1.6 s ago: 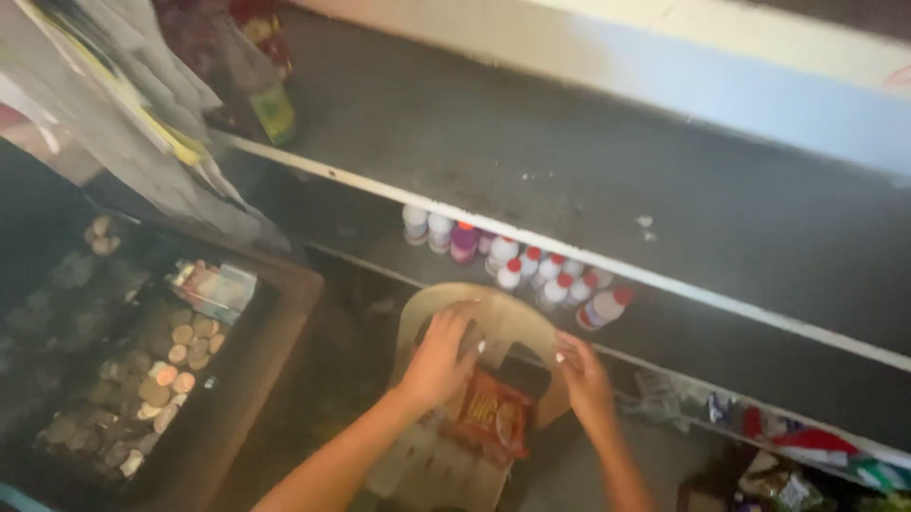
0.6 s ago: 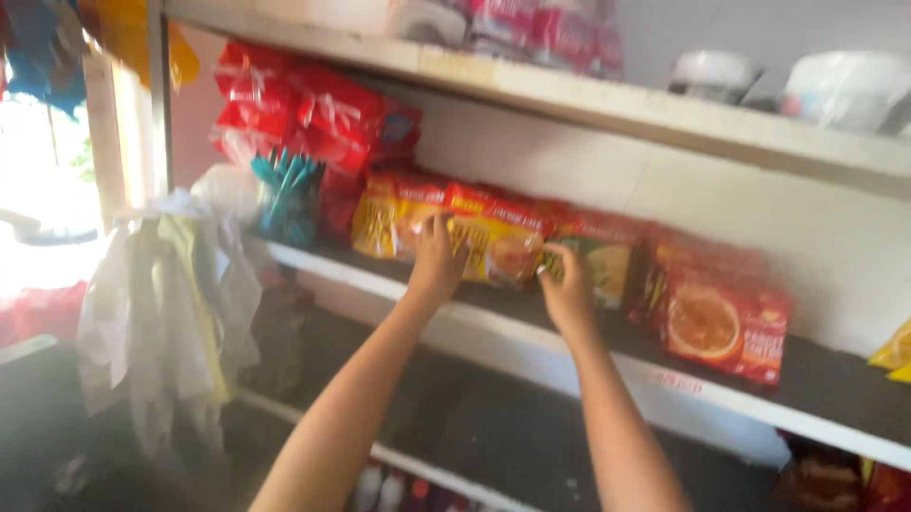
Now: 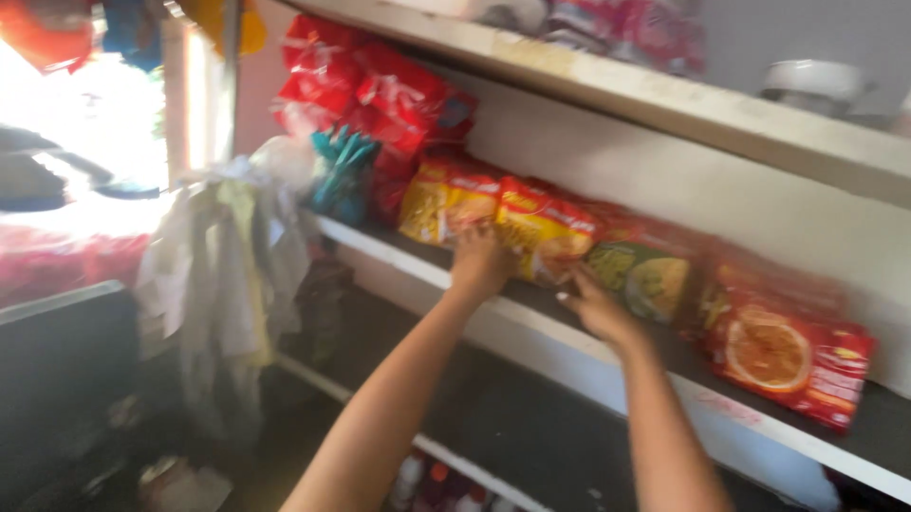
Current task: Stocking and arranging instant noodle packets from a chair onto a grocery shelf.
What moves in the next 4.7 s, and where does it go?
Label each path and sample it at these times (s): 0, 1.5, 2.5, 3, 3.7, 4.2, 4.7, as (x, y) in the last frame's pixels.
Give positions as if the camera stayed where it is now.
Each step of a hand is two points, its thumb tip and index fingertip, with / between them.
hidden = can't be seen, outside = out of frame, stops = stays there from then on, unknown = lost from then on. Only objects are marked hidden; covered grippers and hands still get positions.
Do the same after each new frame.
yellow Xtra Big noodle packet: (544, 232) (530, 417) outside outside outside outside outside
left hand: (512, 249)/(479, 218) (478, 405)/(472, 387) outside outside outside outside outside/(422, 505)
right hand: (562, 297)/(573, 262) (602, 483)/(602, 450) outside outside outside outside outside

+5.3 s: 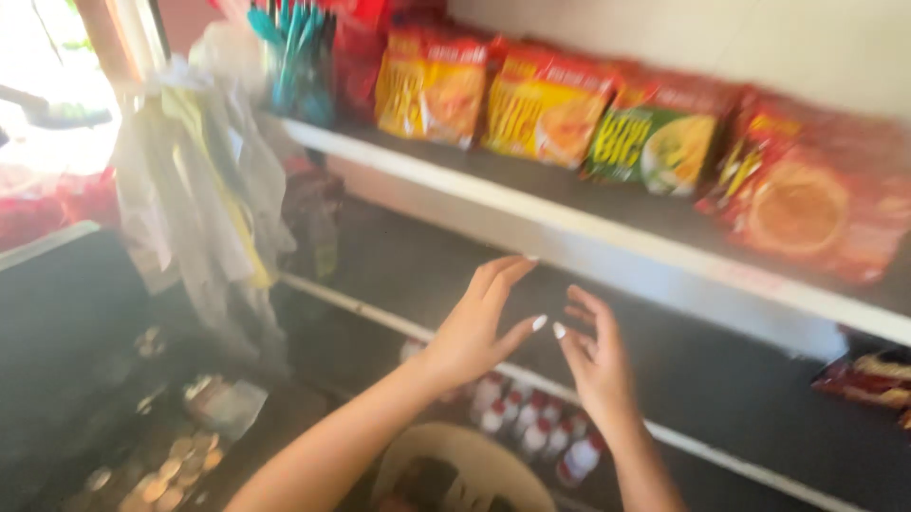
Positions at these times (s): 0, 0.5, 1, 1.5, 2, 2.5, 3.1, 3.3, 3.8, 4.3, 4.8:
green Xtra Big noodle packet: (658, 135) (631, 173) (612, 177) (667, 199) (664, 301) (555, 401) outside outside outside outside outside
left hand: (535, 325)/(529, 259) (603, 190)/(584, 137) (593, 202)/(555, 152) (573, 176)/(576, 148) (565, 280)/(568, 264) (499, 384)/(500, 376) outside/(462, 502) outside outside outside (507, 487)/(507, 437)
right hand: (560, 330)/(575, 292) (645, 193)/(667, 161) (624, 197)/(649, 183) (701, 207)/(696, 198) (730, 319)/(728, 292) (601, 427)/(599, 416) outside outside outside outside (531, 487)/(538, 463)

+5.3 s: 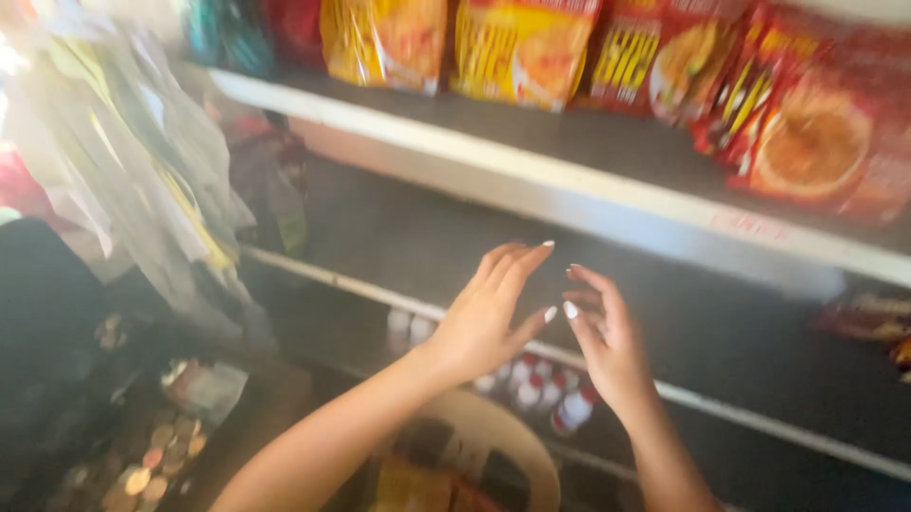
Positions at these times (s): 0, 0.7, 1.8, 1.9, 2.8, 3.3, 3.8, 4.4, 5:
yellow Xtra Big noodle packet: (522, 50) (510, 98) (629, 88) (643, 113) (461, 375) (451, 462) (451, 464) (447, 473) (383, 495)
left hand: (543, 318)/(545, 244) (490, 116)/(457, 66) (520, 83)/(511, 61) (520, 114)/(511, 99) (416, 385)/(411, 380) (423, 469)/(414, 460) (439, 475)/(430, 447) (430, 481)/(418, 453) (419, 387)/(398, 340)
right hand: (569, 311)/(576, 272) (572, 86)/(603, 60) (717, 112)/(700, 92) (730, 144)/(714, 120) (505, 383)/(506, 384) (483, 469)/(487, 477) (452, 482)/(456, 472) (462, 490)/(474, 467) (445, 381)/(453, 353)

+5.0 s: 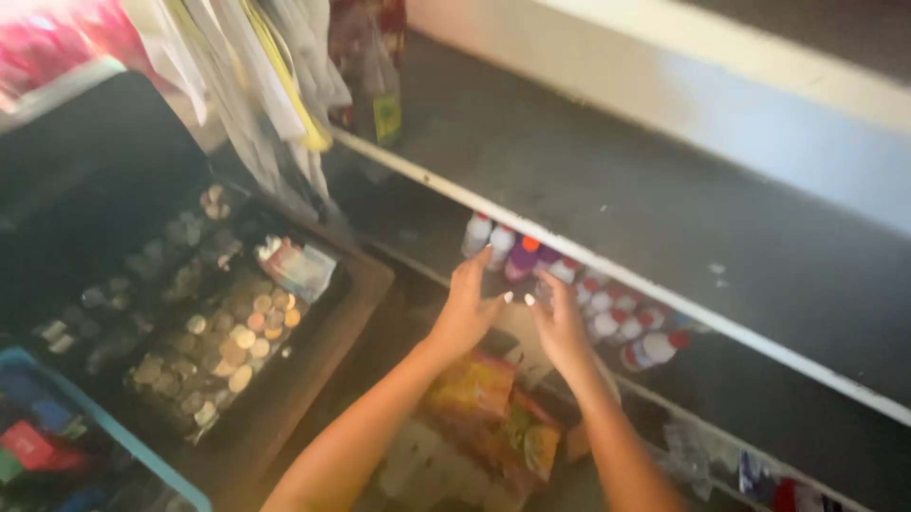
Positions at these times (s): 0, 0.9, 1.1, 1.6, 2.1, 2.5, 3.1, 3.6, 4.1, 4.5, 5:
yellow Xtra Big noodle packet: hidden outside outside outside outside outside (729, 181) (615, 326) (554, 403) (552, 415) (555, 398)
left hand: (506, 302)/(488, 249) (470, 24)/outside outside (476, 41)/outside outside outside (606, 141)/(578, 111) (563, 315)/(546, 289) (520, 401)/(508, 385) (532, 440)/(537, 410) (531, 429)/(535, 400)
right hand: (531, 301)/(542, 272) (553, 45)/outside (535, 11)/outside (497, 35)/(510, 22) (588, 26)/outside (699, 64)/(698, 40) (728, 243)/(745, 231) (644, 382)/(657, 362) (567, 444)/(570, 426) (542, 451)/(554, 439) (554, 438)/(560, 412)

